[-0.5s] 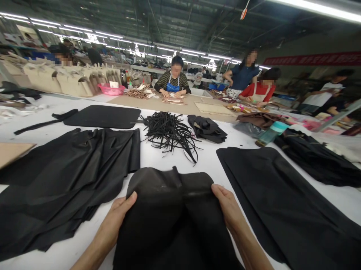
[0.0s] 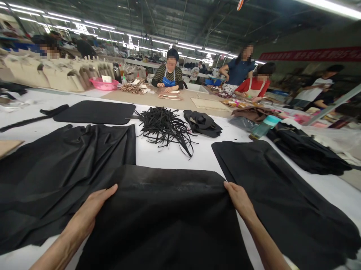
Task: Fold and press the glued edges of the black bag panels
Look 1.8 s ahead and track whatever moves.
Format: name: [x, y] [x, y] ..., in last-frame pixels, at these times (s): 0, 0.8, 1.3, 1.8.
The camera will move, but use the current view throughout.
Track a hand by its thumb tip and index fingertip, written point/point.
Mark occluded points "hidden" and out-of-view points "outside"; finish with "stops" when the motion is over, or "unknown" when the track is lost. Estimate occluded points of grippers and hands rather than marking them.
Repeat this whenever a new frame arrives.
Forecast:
black bag panel with slit: [169, 225] [171, 237] [169, 251] [172, 239]
left hand: [121, 189]/[118, 197] [162, 262]/[167, 218] outside/[150, 251] [120, 250]/[127, 233]
right hand: [225, 182]/[226, 194] [182, 269]/[181, 224] outside/[190, 259] [210, 247]/[204, 238]

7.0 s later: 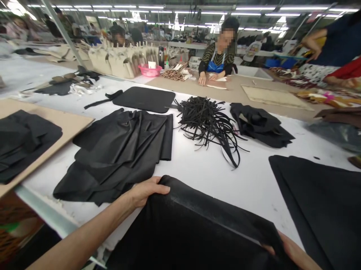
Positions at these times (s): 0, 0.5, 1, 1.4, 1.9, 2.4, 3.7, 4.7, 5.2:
black bag panel with slit: [195, 240] [195, 238] [200, 247] [196, 253] [205, 218] [198, 257] stops
thin black strip: hidden hidden hidden hidden hidden [237, 153] [236, 181] [203, 262] [209, 245]
left hand: [170, 192]/[173, 187] [170, 191]/[174, 189] [177, 197]/[180, 190] [160, 187]/[168, 179] [157, 180]/[169, 173] [169, 188]/[181, 186] [221, 170]/[220, 177] [176, 261]/outside [168, 217]/[163, 226]

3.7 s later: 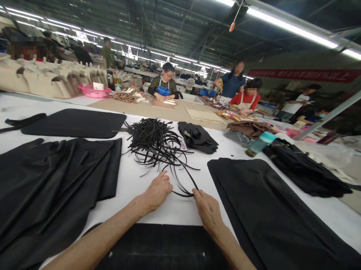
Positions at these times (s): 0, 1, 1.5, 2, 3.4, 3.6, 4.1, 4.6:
thin black strip: [183, 194] outside outside outside [161, 263] [158, 263] [155, 261] [155, 260]
left hand: [169, 189]/[169, 196] outside outside outside [105, 260]/outside [104, 260]/outside [108, 261]/outside unknown
right hand: [200, 198]/[193, 195] outside outside outside [203, 260]/outside [203, 262]/outside [207, 259]/outside [206, 258]/outside

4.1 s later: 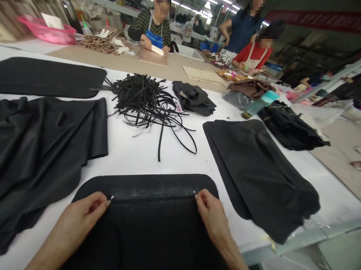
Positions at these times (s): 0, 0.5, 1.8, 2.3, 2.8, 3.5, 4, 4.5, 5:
thin black strip: [113, 250] [113, 250] [113, 250] [113, 250] [136, 241] [158, 204] [159, 188] stops
right hand: [197, 195]/[199, 206] [196, 195]/[200, 205] [182, 214]/[169, 201] [200, 211]/[194, 200] [148, 244]/[142, 231] [191, 199]/[192, 208] [192, 187]/[195, 192] stops

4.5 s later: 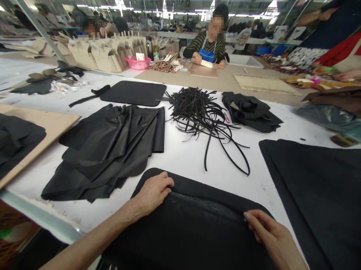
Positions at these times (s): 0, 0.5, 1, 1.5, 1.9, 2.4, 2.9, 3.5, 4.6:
thin black strip: [206, 200] [206, 200] [204, 198] [201, 199] [200, 197] [203, 198] [204, 200] [195, 197] [198, 197]
left hand: [167, 190]/[172, 191] [165, 182]/[164, 186] [162, 182]/[163, 186] [163, 182]/[163, 186] [162, 189]/[171, 189] [161, 196]/[181, 191] [170, 200]/[193, 194] [168, 200]/[188, 192] [145, 190]/[157, 182]
right hand: [246, 213]/[247, 220] [248, 214]/[248, 221] [245, 212]/[246, 222] [245, 210]/[248, 222] [247, 212]/[249, 223] [247, 213]/[250, 224] [252, 216]/[246, 215] [209, 216]/[202, 200] [262, 230]/[250, 217]

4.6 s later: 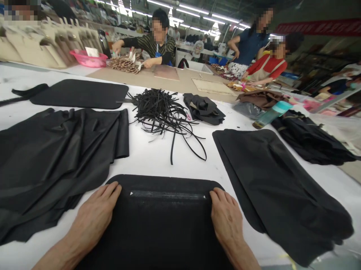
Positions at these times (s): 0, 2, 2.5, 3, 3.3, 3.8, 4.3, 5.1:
black bag panel with slit: [165, 229] hidden hidden [162, 213] [163, 231] [165, 231] [164, 233] [163, 229]

